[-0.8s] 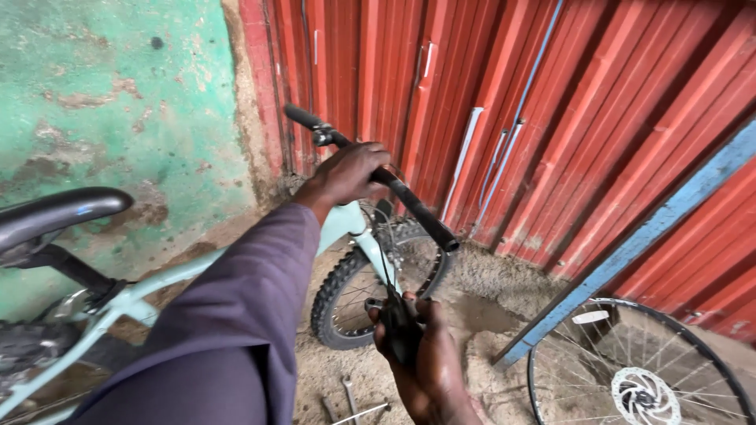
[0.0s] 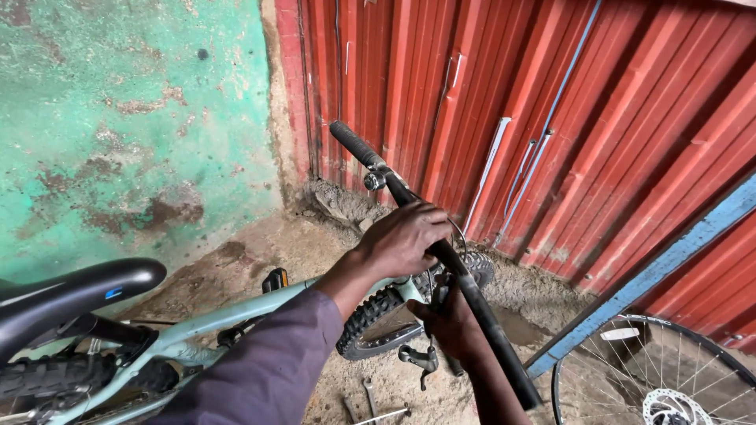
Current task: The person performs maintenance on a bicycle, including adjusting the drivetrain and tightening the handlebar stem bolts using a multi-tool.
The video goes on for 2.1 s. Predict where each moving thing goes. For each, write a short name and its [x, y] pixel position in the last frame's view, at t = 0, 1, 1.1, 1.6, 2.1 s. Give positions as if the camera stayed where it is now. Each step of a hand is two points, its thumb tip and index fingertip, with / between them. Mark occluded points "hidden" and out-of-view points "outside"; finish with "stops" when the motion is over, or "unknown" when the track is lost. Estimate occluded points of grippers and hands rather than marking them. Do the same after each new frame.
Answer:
mint green bicycle: [266, 305] [229, 340] [222, 343] [220, 344] [179, 371]
left hand: [430, 251]/[439, 236] [333, 312]/[313, 320] [326, 300]/[301, 330] [322, 294]/[293, 311] [313, 310]/[287, 327]
right hand: [413, 301]/[442, 273] [385, 273]/[410, 295] [383, 275]/[407, 298] [382, 290]/[426, 300] [363, 308]/[392, 323]

